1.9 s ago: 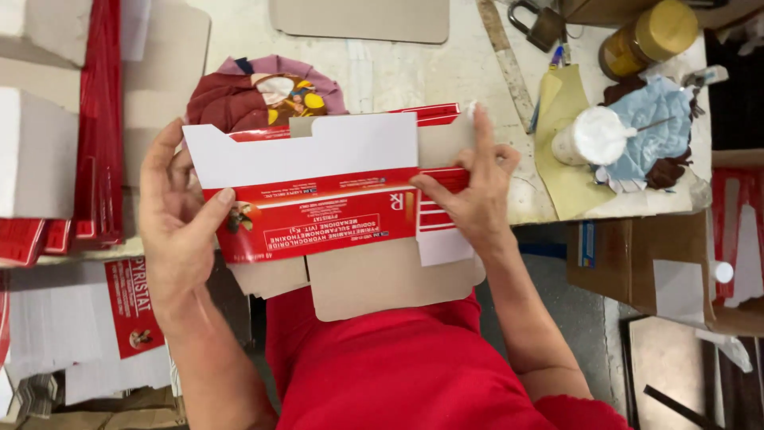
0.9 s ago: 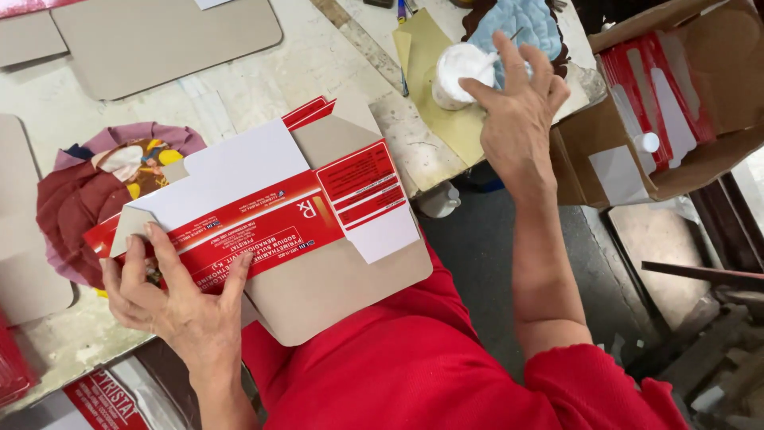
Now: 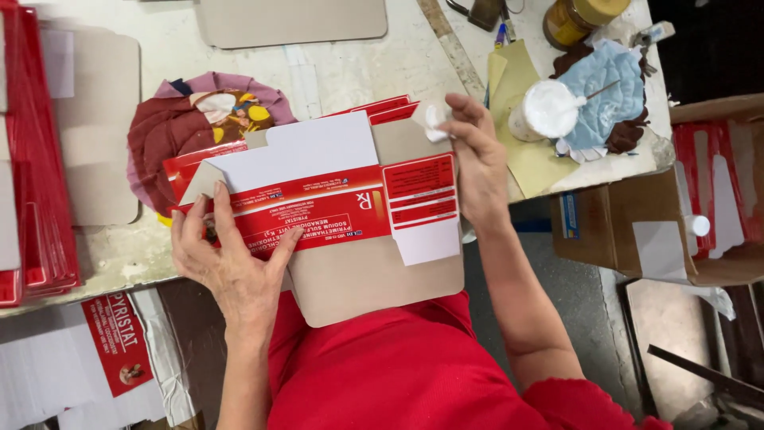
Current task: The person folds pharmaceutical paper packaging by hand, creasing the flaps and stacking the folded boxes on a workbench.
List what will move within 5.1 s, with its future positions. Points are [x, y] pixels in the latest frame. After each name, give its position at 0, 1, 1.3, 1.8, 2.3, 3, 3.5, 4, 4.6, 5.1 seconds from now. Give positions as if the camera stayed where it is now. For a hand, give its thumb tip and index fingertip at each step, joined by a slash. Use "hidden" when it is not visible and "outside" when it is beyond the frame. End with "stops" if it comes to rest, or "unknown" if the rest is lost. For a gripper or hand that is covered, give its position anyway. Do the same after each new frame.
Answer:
red and white medicine carton: [328, 215] [319, 224] [311, 240] [301, 260] [306, 251] [343, 239] [346, 233] [340, 230] [347, 253] [313, 227]
left hand: [301, 232]/[222, 194] [287, 232]/[223, 230] [280, 227]/[260, 178] [282, 186]/[277, 156] [291, 214]/[271, 188] [354, 242]/[332, 250] [345, 240]/[323, 254] [349, 241]/[324, 256] [342, 229]/[324, 228] [263, 191]/[256, 186]
right hand: [451, 136]/[437, 126] [324, 156]/[303, 134] [389, 165]/[425, 103] [366, 250]/[384, 135] [379, 282]/[359, 145] [317, 171]/[217, 79] [340, 189]/[262, 78] [325, 180]/[233, 94] [400, 146]/[357, 75] [377, 111]/[393, 52]

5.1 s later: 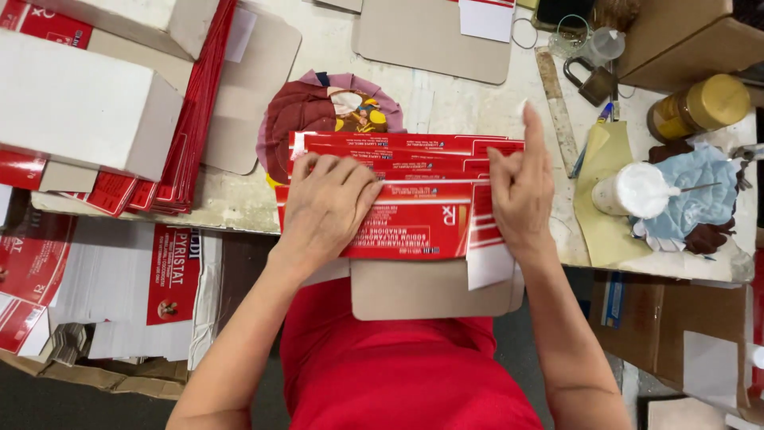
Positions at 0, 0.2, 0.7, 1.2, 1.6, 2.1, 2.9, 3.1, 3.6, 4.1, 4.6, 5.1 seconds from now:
red and white medicine carton: [403, 233] [406, 228] [408, 227] [408, 230] [406, 234] [423, 305] stops
red and white medicine carton: [432, 24] [432, 24] [432, 24] outside [380, 12] [380, 184] [389, 183] stops
left hand: [379, 188]/[373, 182] [380, 175]/[387, 141] [390, 178]/[409, 134] [394, 181]/[411, 144] [394, 182]/[408, 145] [300, 187]/[302, 163] [376, 267]/[397, 270] [379, 266]/[398, 269] [362, 282]/[379, 283] [362, 287]/[376, 287] [361, 294]/[373, 292] [363, 297]/[373, 293]
right hand: [492, 153]/[528, 108] [486, 153]/[525, 113] [487, 149]/[518, 91] [416, 83]/outside [468, 67]/outside [428, 191]/[459, 137] [428, 193]/[458, 141] stops

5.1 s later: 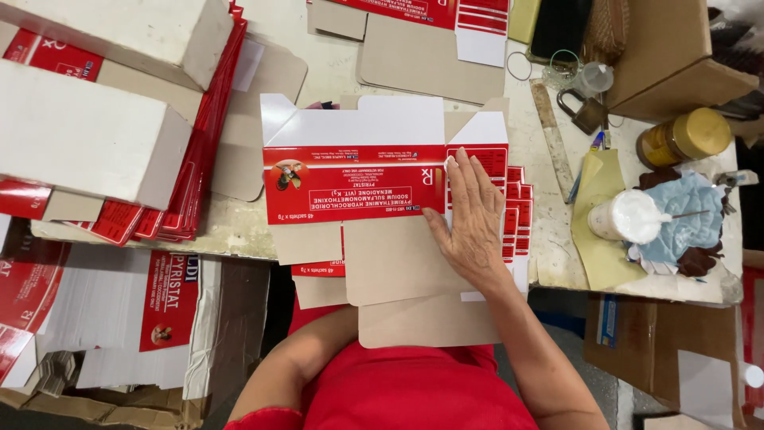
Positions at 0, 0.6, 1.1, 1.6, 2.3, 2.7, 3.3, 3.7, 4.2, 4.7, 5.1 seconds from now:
red and white medicine carton: [420, 322] [423, 322] [423, 320] [416, 313] [391, 290] [391, 290] [391, 290] [391, 290] hidden hidden hidden
red and white medicine carton: [384, 198] [385, 198] [385, 196] [383, 200] [406, 215] [416, 227] [419, 217] [415, 226] [416, 259] [397, 259] [424, 250]
right hand: [424, 211]/[450, 164] [425, 210]/[454, 161] [425, 209]/[454, 160] [423, 211]/[454, 161] [446, 237]/[486, 186] [453, 240]/[498, 202] [445, 232]/[501, 193] [479, 241]/[541, 181] [535, 213]/[648, 201] [523, 215]/[603, 190] [544, 227]/[622, 194]

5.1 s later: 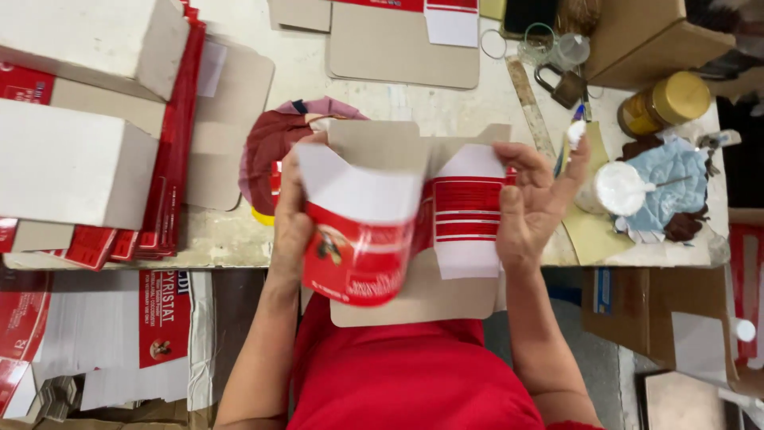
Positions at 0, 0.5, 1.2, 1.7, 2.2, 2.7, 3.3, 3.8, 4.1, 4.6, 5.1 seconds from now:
red and white medicine carton: [396, 221] [385, 229] [388, 239] [385, 221] [401, 212] [402, 211] [402, 215] [406, 216] [404, 214] [400, 209] [408, 211]
left hand: [254, 217]/[282, 188] [258, 205]/[285, 172] [259, 203]/[288, 175] [292, 187]/[296, 158] [376, 213]/[306, 152] [379, 219]/[314, 162] [381, 217]/[321, 164] [382, 217]/[322, 165] [383, 216]/[319, 166] [379, 211]/[332, 195] [387, 213]/[339, 195]
right hand: [509, 184]/[584, 142] [485, 178]/[521, 131] [508, 188]/[563, 138] [470, 176]/[523, 126] [462, 175]/[512, 124] [484, 174]/[554, 109] [566, 168]/[577, 147] [539, 157]/[528, 146] [547, 159]/[547, 158] [358, 164]/[319, 151] [559, 155]/[552, 134]

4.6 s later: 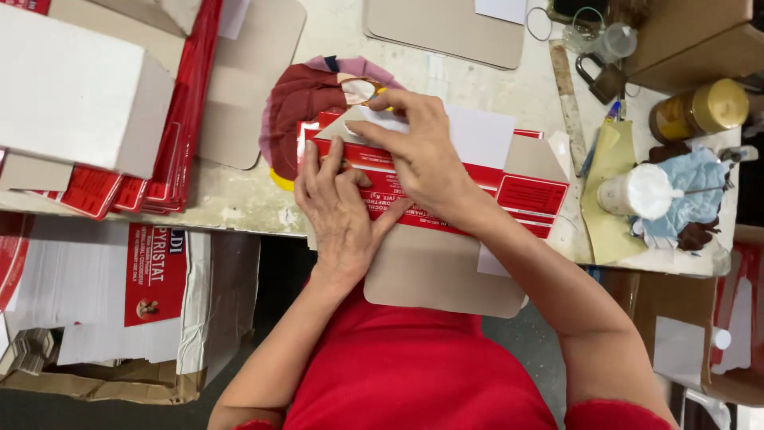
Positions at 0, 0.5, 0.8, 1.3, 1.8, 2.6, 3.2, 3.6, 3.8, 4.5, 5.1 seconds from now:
red and white medicine carton: [432, 201] [443, 201] [445, 200] [453, 210] [458, 220] [470, 246] [428, 220] [419, 213] [421, 213] [412, 257] [388, 232]
red and white medicine carton: [444, 21] [444, 21] [444, 21] [444, 21] [444, 21] [444, 21] [444, 21] [444, 21] [444, 21] [428, 136] [408, 186]
left hand: [406, 199]/[359, 177] [414, 203]/[367, 178] [410, 202]/[365, 176] [421, 184]/[477, 134] [460, 175]/[464, 154] [507, 229]/[487, 214] [412, 171]/[407, 156] [404, 163]/[417, 125] [408, 159]/[416, 124] [412, 183]/[406, 149] [246, 131]/[301, 91]
right hand: [393, 147]/[356, 128] [605, 163]/[603, 141] [580, 174]/[572, 158] [512, 191]/[576, 166] [480, 268]/[598, 177] [486, 202]/[481, 103] [507, 161]/[561, 121] [480, 141]/[514, 74] [471, 89]/[508, 4] [495, 202]/[501, 138] [451, 221]/[517, 159]

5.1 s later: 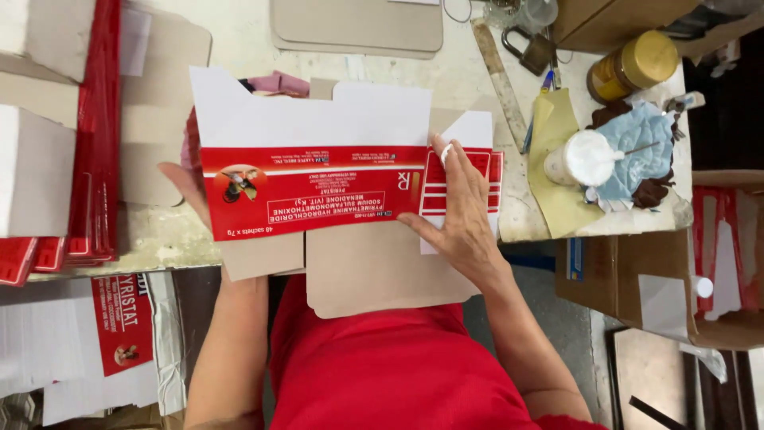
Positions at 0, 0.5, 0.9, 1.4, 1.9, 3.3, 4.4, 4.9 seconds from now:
red and white medicine carton: [327, 247] [286, 225] [243, 203] stops
red and white medicine carton: [346, 193] [363, 211] [387, 226] [360, 208] [380, 206] [371, 202] [373, 229] [392, 247]
left hand: [160, 170]/[210, 119] [217, 186]/[264, 155] [281, 211]/[296, 178] [251, 176]/[229, 116] [353, 198]/[276, 138] [349, 200]/[282, 183] [363, 173]/[370, 147] [409, 271]/[391, 260]
right hand: [399, 220]/[449, 148] [484, 123]/[533, 56] [504, 151]/[564, 114] [443, 185]/[518, 115] [446, 173]/[532, 105] [333, 159]/[288, 134] [503, 189]/[621, 157] [451, 207]/[475, 98]

